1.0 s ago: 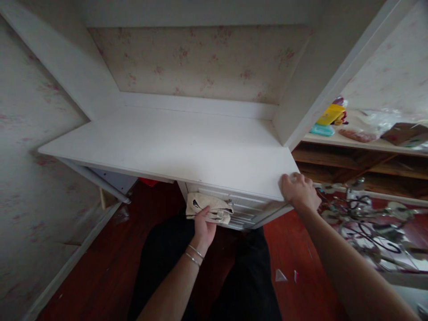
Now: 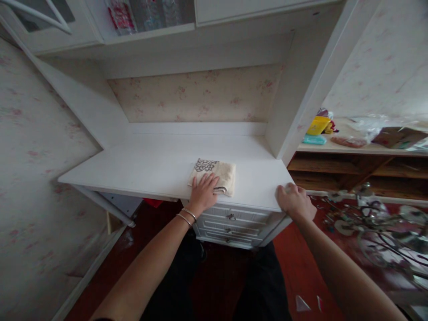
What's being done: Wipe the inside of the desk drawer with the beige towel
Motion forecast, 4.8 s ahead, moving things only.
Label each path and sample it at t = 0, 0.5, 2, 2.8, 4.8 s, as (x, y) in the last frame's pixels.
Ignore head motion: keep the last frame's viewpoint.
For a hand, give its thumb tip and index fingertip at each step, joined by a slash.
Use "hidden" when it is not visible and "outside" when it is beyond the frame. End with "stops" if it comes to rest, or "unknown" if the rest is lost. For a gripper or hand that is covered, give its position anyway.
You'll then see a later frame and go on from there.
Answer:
left hand: (215, 194)/(221, 181) (232, 194)/(224, 181) (174, 177)/(172, 175) stops

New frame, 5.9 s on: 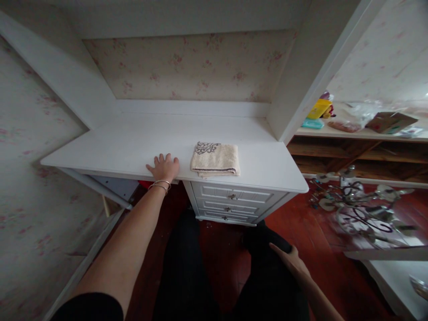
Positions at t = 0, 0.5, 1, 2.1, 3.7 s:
white-fronted wooden desk drawer: (233, 194) (233, 194) (233, 194) (239, 231) (235, 251)
left hand: (175, 159)/(173, 157) (175, 159)/(172, 157) (175, 159)/(172, 157) (174, 162)/(173, 159) (215, 290)/(214, 305)
right hand: (273, 244)/(287, 246) (273, 243)/(284, 239) (251, 223)/(251, 216) (239, 286)/(229, 287) (219, 185)/(220, 166)

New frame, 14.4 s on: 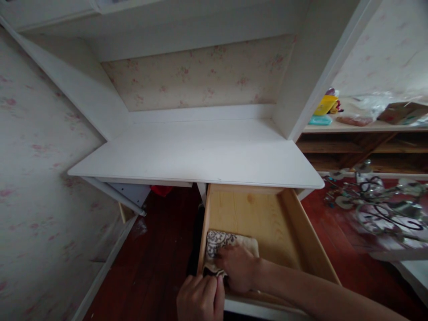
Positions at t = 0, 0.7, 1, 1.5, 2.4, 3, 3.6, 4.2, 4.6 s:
beige towel: (231, 253) (229, 208) (261, 208) (277, 249) (249, 222) (235, 207) (273, 240) (242, 259) (232, 244)
right hand: (229, 281)/(223, 270) (231, 220)/(218, 207) (268, 223)/(249, 207) (296, 258)/(273, 253) unknown

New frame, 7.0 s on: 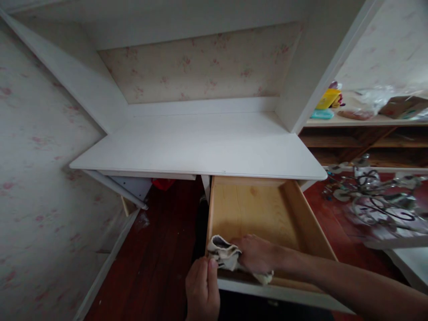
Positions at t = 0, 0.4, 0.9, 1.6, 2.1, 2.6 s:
beige towel: (234, 257) (244, 238) (232, 242) (222, 196) (207, 190) (207, 213)
left hand: (211, 264)/(218, 273) (212, 264)/(218, 276) (214, 265)/(219, 278) (220, 263)/(224, 273) (218, 272)/(222, 282) (209, 302)/(214, 290)
right hand: (242, 261)/(234, 259) (250, 237)/(245, 235) (235, 243)/(229, 240) (218, 192)/(217, 187) (215, 199)/(204, 189) (218, 227)/(199, 213)

